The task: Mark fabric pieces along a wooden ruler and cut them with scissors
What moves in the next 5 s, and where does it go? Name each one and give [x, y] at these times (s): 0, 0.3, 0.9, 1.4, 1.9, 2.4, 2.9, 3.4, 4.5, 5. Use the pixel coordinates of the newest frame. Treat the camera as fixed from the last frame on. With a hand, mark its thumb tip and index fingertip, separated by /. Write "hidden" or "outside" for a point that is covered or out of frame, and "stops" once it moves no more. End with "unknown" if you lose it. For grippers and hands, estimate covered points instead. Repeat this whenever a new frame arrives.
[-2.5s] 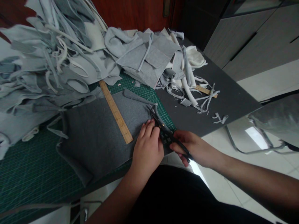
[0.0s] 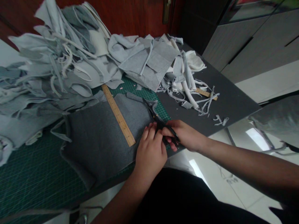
black scissors: [160, 123] [159, 122] [160, 121] [157, 118] [154, 115] [156, 117] [157, 119] [155, 119] [147, 111] [149, 112]
dark gray fabric piece: [106, 139] [106, 139] [106, 139] [106, 139] [106, 139] [108, 142] [108, 143] [109, 145] [116, 138] [116, 138]
left hand: [159, 140]/[163, 131] [158, 140]/[163, 132] [158, 136]/[155, 121] [159, 138]/[157, 121] [160, 138]/[158, 122] [161, 143]/[160, 127] [161, 146]/[161, 129] stops
right hand: [157, 134]/[166, 137] [158, 132]/[166, 135] [159, 131]/[167, 135] [152, 127]/[163, 131] [153, 126]/[162, 128] [155, 129]/[162, 131] [157, 133]/[164, 134] [157, 130]/[162, 131] [148, 120]/[154, 123] [149, 123]/[155, 123]

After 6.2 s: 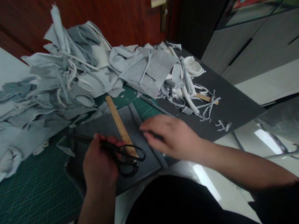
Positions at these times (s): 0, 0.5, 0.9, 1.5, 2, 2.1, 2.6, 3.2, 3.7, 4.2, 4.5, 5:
black scissors: [110, 148] [93, 154] [91, 160] [74, 176] [52, 190] [46, 192] [20, 204] [104, 165] [73, 174] [87, 163] [77, 163] [67, 165]
wooden ruler: [121, 128] [121, 128] [121, 128] [121, 128] [121, 128] [121, 128] [123, 126] [113, 139] [82, 151] [98, 158] stops
dark gray fabric piece: [120, 139] [120, 139] [120, 139] [120, 139] [120, 139] [120, 139] [119, 147] [136, 165] [124, 110] [114, 67] [114, 64] [114, 64]
narrow dark gray fabric strip: [154, 105] [161, 95] [169, 87] stops
left hand: [100, 135]/[106, 139] [84, 141]/[87, 144] [87, 147]/[89, 147] [67, 161]/[70, 159] [43, 174]/[47, 177] [38, 175]/[44, 178] [16, 181]/[13, 191] [106, 135]/[113, 140] [81, 144]/[89, 139] [90, 163]/[90, 155] [74, 167]/[77, 165] [63, 168]/[66, 161]
right hand: [146, 137]/[139, 133] [168, 91]/[165, 89] [136, 139]/[126, 132] [147, 127]/[149, 124] [138, 143]/[139, 139] [126, 150]/[134, 138] [127, 141]/[131, 129] [115, 144]/[109, 143] unknown

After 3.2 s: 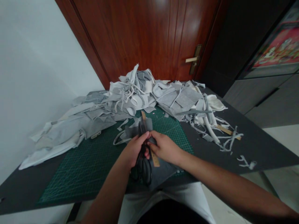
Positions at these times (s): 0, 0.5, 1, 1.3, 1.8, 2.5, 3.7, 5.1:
black scissors: [142, 154] [123, 153] [126, 152] [118, 150] [114, 149] [106, 169] [108, 161] [108, 161]
wooden ruler: [149, 139] [128, 141] [132, 151] stops
dark gray fabric piece: [159, 168] [159, 121] [159, 93] [162, 89] stops
light gray fabric piece: hidden hidden hidden hidden [86, 114] [95, 119] [90, 118] [151, 89]
left hand: [150, 133]/[150, 140] [134, 135]/[134, 135] [129, 152]/[129, 147] [117, 151]/[116, 152] [111, 149]/[113, 146] [105, 150]/[108, 151] [102, 148]/[103, 146] [112, 95]/[113, 97]

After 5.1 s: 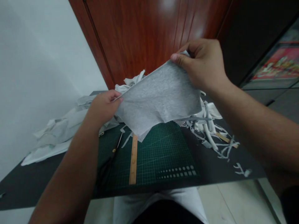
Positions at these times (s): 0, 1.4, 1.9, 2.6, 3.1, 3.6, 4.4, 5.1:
wooden ruler: [134, 154] [136, 149] [120, 151] [157, 151] [164, 153] [168, 155] [175, 144] [175, 144]
light gray fabric piece: [159, 96] [171, 147] [171, 146] [152, 149] [155, 151] [152, 146] stops
left hand: [121, 99]/[122, 101] [139, 140]/[135, 136] [130, 140]/[128, 142] [162, 138]/[162, 143] [167, 143]/[166, 135] [165, 147]/[170, 138] [175, 135]/[176, 128] [171, 137]/[173, 126]
right hand: [170, 57]/[176, 64] [166, 155]/[164, 138] [147, 154]/[148, 136] [161, 148]/[162, 135] [172, 147]/[173, 133] [174, 166]/[171, 149] [181, 154]/[175, 143] [189, 165]/[181, 154]

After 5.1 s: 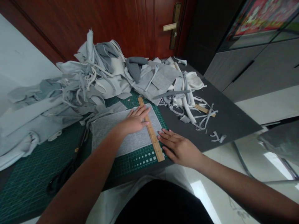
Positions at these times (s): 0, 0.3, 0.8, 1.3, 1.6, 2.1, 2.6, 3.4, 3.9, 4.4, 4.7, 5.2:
wooden ruler: [151, 129] [152, 129] [149, 136] stops
small red chalk: hidden hidden hidden hidden hidden hidden [149, 110] [148, 116] [148, 115] [146, 118] stops
left hand: [146, 121]/[149, 109] [149, 122]/[147, 108] [147, 128]/[144, 114] stops
right hand: [164, 149]/[156, 138] [164, 150]/[156, 140] [137, 107]/[134, 107] [126, 102]/[124, 103] [130, 102]/[129, 102] [136, 101]/[134, 101] [149, 110]/[145, 111] [148, 116]/[145, 116] [148, 115]/[148, 116] [147, 118]/[145, 118] [148, 118]/[145, 118] [145, 118]/[144, 118]

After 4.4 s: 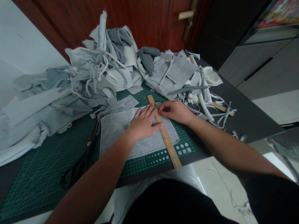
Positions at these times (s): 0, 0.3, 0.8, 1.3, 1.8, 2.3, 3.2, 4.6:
right hand: [161, 113]/[159, 113] [162, 112]/[159, 112] [159, 112]/[158, 113] [160, 113]/[158, 113] [161, 113]/[159, 114] [161, 113]/[159, 114] [161, 114]/[159, 114] [158, 107]/[157, 107]

